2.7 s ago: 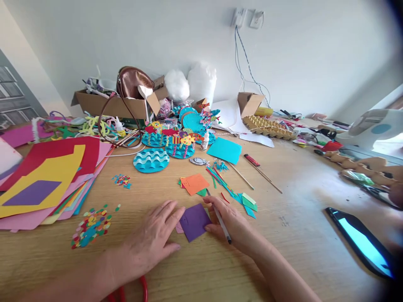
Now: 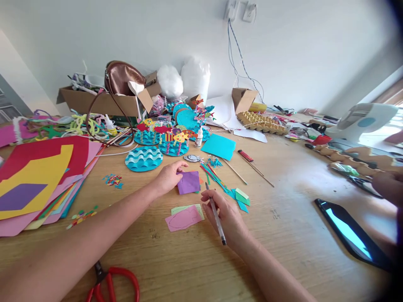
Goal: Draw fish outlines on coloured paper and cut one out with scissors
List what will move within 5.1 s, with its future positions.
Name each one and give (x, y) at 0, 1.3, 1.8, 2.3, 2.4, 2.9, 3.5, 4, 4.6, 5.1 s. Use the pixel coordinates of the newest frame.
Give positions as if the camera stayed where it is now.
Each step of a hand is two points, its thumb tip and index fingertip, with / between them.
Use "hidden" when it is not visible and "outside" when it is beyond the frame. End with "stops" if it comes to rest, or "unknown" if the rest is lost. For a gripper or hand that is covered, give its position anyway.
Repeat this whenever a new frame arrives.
clear pen with black ends: (215, 215) (209, 235) (205, 236) (204, 236) (204, 236) (205, 236) (208, 239) (210, 238) (206, 237) (206, 238)
left hand: (182, 175)/(189, 167) (167, 239)/(178, 237) (169, 248)/(178, 236) (168, 254)/(179, 236) (168, 254)/(180, 236) (168, 255)/(178, 236) (168, 252)/(177, 236) stops
right hand: (208, 206)/(201, 199) (192, 226)/(187, 225) (188, 227)/(183, 228) (188, 227)/(183, 228) (188, 227)/(183, 229) (187, 226)/(182, 226) (190, 229)/(186, 230) (194, 232)/(190, 235) (188, 229)/(185, 232) (189, 230)/(185, 232)

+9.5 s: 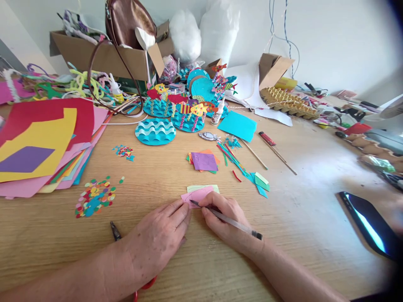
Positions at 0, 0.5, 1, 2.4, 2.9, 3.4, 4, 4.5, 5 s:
clear pen with black ends: (225, 218) (226, 218) (226, 218) (224, 220) (237, 215) (235, 207) (227, 217) stops
left hand: (184, 229)/(191, 215) (184, 228)/(191, 215) (183, 228)/(190, 216) (186, 229)/(190, 218) (183, 227)/(192, 215) (189, 227)/(198, 208) (196, 230)/(199, 207) stops
right hand: (207, 208)/(202, 211) (207, 208)/(203, 211) (207, 208)/(203, 211) (204, 210)/(200, 212) (214, 203)/(210, 205) (213, 198)/(211, 201) (206, 204)/(201, 205) stops

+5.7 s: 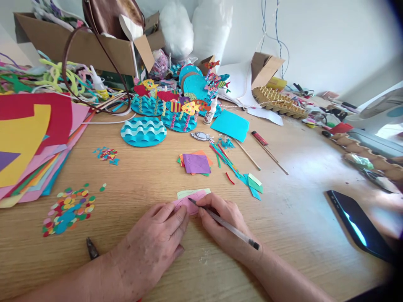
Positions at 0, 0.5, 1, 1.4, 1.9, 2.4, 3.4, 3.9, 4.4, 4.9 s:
clear pen with black ends: (223, 222) (227, 221) (229, 220) (232, 222) (221, 222) stops
right hand: (203, 211)/(196, 210) (207, 207)/(203, 211) (209, 207)/(205, 209) (207, 207)/(204, 209) (199, 210)/(192, 210) stops

